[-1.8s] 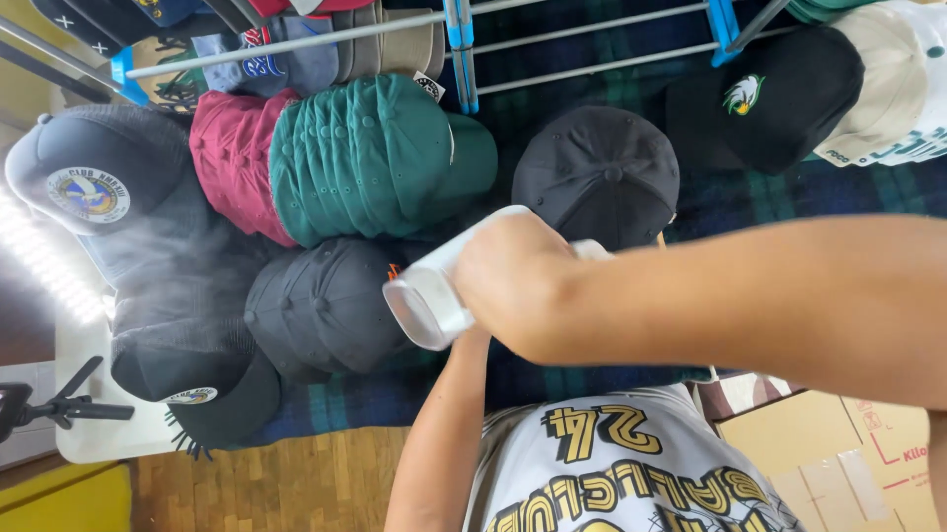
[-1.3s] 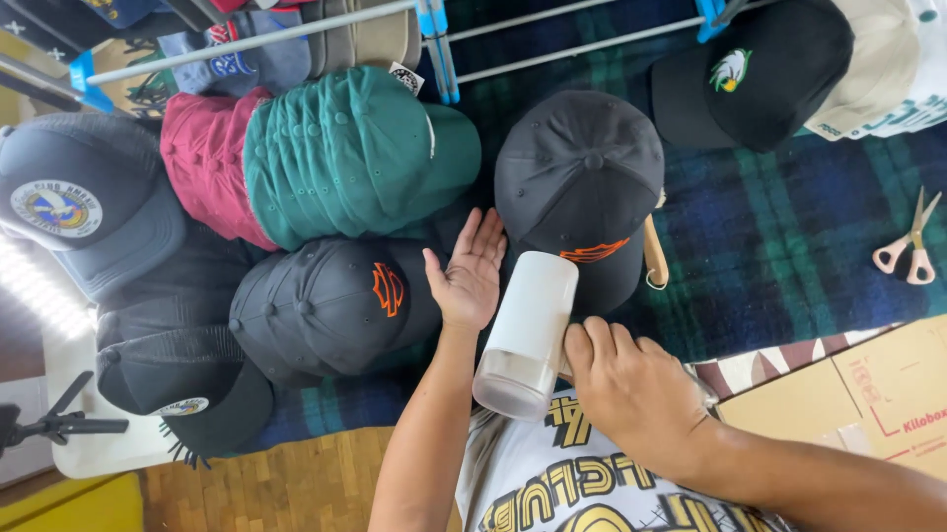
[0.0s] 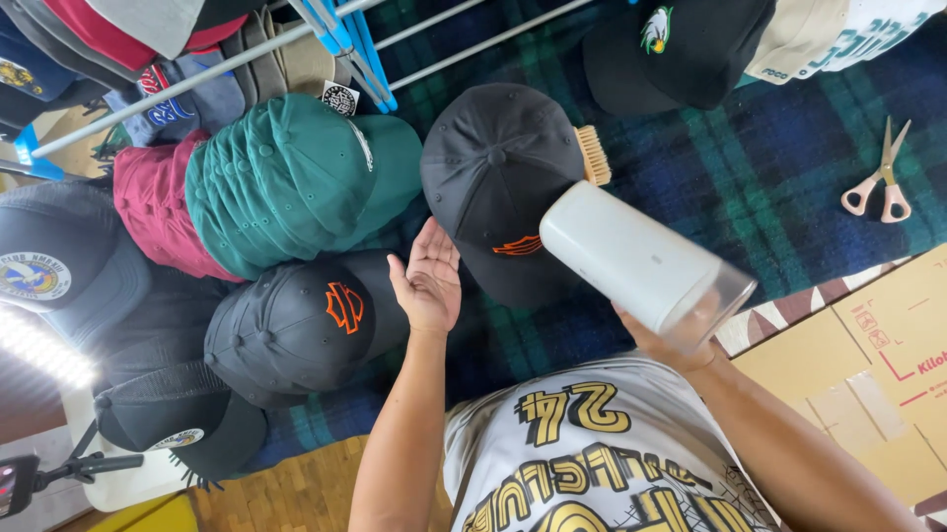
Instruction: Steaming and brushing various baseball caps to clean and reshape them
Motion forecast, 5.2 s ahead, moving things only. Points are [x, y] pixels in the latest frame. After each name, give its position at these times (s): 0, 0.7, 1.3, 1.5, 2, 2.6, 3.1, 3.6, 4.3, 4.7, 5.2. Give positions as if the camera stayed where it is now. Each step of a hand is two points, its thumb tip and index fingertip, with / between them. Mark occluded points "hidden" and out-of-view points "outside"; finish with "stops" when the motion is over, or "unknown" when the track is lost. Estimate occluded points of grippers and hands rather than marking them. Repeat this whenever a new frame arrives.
white handheld garment steamer: [644, 267] [661, 248] [529, 331] [451, 322] [556, 329] [639, 285] [662, 246] [507, 347] [678, 222] [663, 220] [671, 167]
left hand: [388, 258]/[434, 217] [389, 258]/[436, 218] [383, 259]/[429, 220] [373, 259]/[424, 217] [373, 265]/[422, 219] [381, 264]/[425, 224] [381, 264]/[424, 225] [380, 256]/[427, 219] [386, 258]/[429, 220] [508, 273]/[448, 217] [507, 273]/[452, 215]
right hand: [625, 297]/[620, 285] [651, 273]/[651, 307] [565, 376]/[569, 339] [484, 362]/[499, 326] [588, 387]/[601, 333] [618, 339]/[643, 301] [614, 327]/[639, 285] [556, 373]/[559, 348] [665, 268]/[656, 265] [629, 246]/[623, 289] [661, 211]/[655, 217]

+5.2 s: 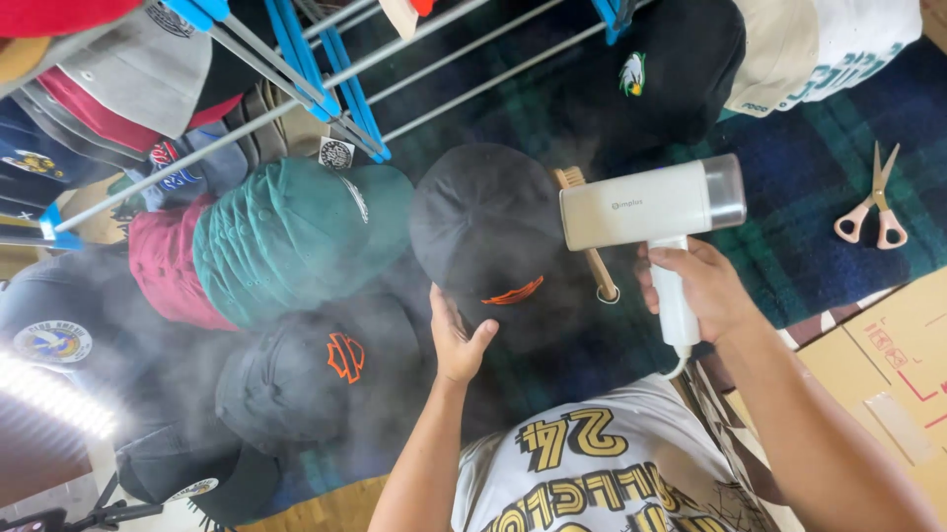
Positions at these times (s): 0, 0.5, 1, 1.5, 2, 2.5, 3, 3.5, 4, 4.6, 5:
white handheld garment steamer: [654, 210] [645, 140] [619, 106] [561, 62] [556, 61] [293, 134] [209, 197] [123, 386] [423, 416] [781, 231] [788, 198]
left hand: [500, 319]/[445, 262] [495, 319]/[448, 264] [495, 320]/[443, 265] [493, 322]/[442, 263] [491, 323]/[438, 266] [491, 324]/[434, 264] [485, 324]/[427, 263] [423, 312]/[437, 276] [402, 315]/[429, 268] [432, 304]/[442, 270] [506, 321]/[456, 267]
right hand: [647, 253]/[642, 258] [652, 204]/[650, 209] [657, 159]/[648, 167] [611, 93]/[612, 111] [623, 89]/[620, 103] [445, 140]/[482, 128] [345, 174]/[381, 151] [393, 294]/[427, 282] [565, 374]/[530, 328] [779, 250]/[751, 258] [770, 219]/[802, 261]

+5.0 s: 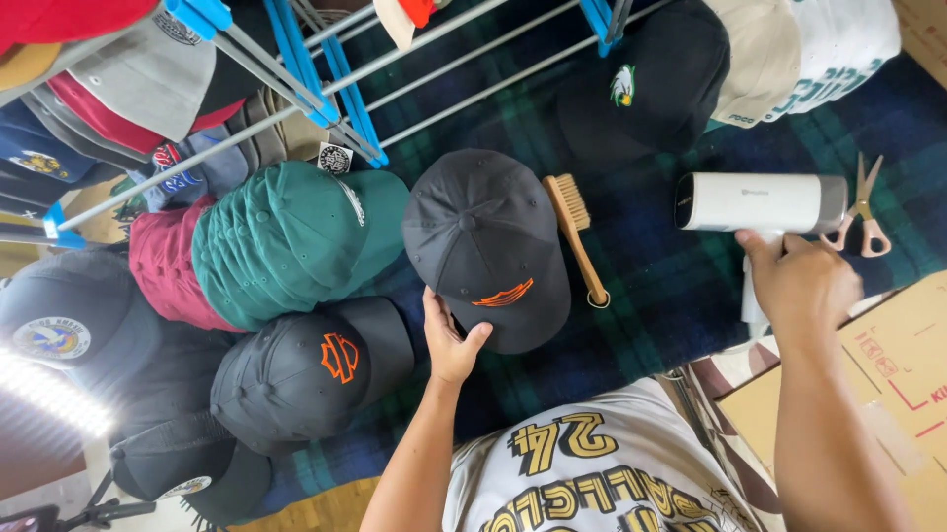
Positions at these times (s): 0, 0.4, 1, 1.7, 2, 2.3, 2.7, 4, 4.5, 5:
wooden cleaning brush: [574, 236] [572, 221] [547, 205] [524, 144] [538, 166] [479, 156] [501, 140] [326, 254] [413, 341] [438, 339]
black cap with orange logo: [485, 247] [487, 245] [483, 246] [486, 241] [483, 235] [475, 233] [459, 224] [390, 301] stops
left hand: [488, 323]/[441, 270] [490, 321]/[435, 268] [490, 322]/[432, 271] [492, 322]/[436, 267] [491, 321]/[435, 265] [484, 317]/[440, 266] [482, 316]/[434, 264] [413, 319]/[438, 270] [375, 315]/[415, 263] [392, 312]/[435, 261]
right hand: [748, 226]/[781, 268] [575, 268]/[595, 229] [561, 259]/[544, 228] [562, 164]/[540, 146] [569, 184]/[551, 173] [530, 160]/[496, 157] [502, 153]/[496, 153] [412, 231]/[442, 232] [469, 350]/[459, 334] [526, 346]/[480, 329]

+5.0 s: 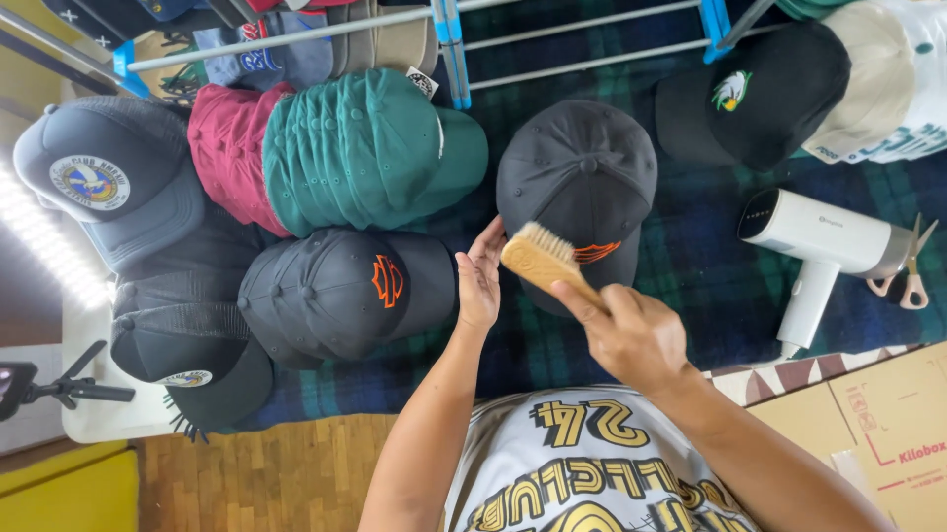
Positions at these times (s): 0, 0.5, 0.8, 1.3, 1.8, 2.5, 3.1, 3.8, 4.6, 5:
wooden cleaning brush: [553, 267] [727, 251] [760, 200] [632, 260] [737, 236] [851, 215] outside outside [926, 180] [926, 180]
black cap with orange logo: [577, 198] [586, 198] [579, 201] [564, 205] [564, 205] [561, 208] [560, 206] [559, 211] [569, 211] [575, 208]
left hand: [453, 252]/[502, 215] [535, 272]/[503, 221] [543, 271]/[504, 217] [442, 252]/[498, 223] [438, 250]/[497, 218] [521, 274]/[500, 229] [539, 271]/[501, 223] [532, 276]/[497, 240] [526, 266]/[525, 264] [459, 207]/[480, 172]
right hand: [600, 308]/[559, 281] [674, 308]/[657, 293] [692, 271]/[694, 243] [572, 334]/[529, 313] [685, 327]/[665, 313] [686, 311]/[679, 304] [673, 271]/[685, 238] [668, 248]/[675, 222] [631, 241]/[633, 215] [681, 183]/[653, 144]

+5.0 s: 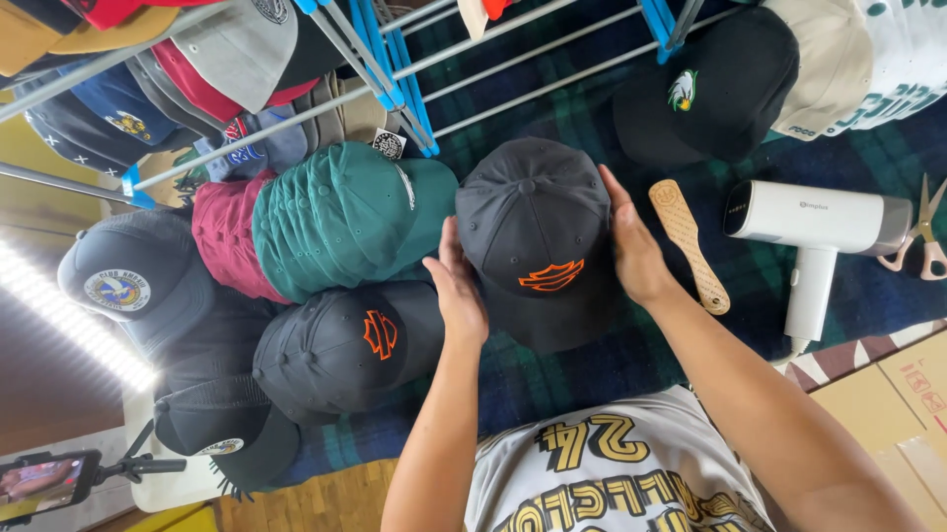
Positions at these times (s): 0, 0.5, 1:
black cap with orange logo: [537, 239] [540, 222] [551, 214]
left hand: [428, 257]/[448, 217] [397, 248]/[405, 183] [442, 211]/[446, 191]
right hand: [627, 204]/[600, 167] [660, 198]/[636, 127] [672, 267]/[656, 203]

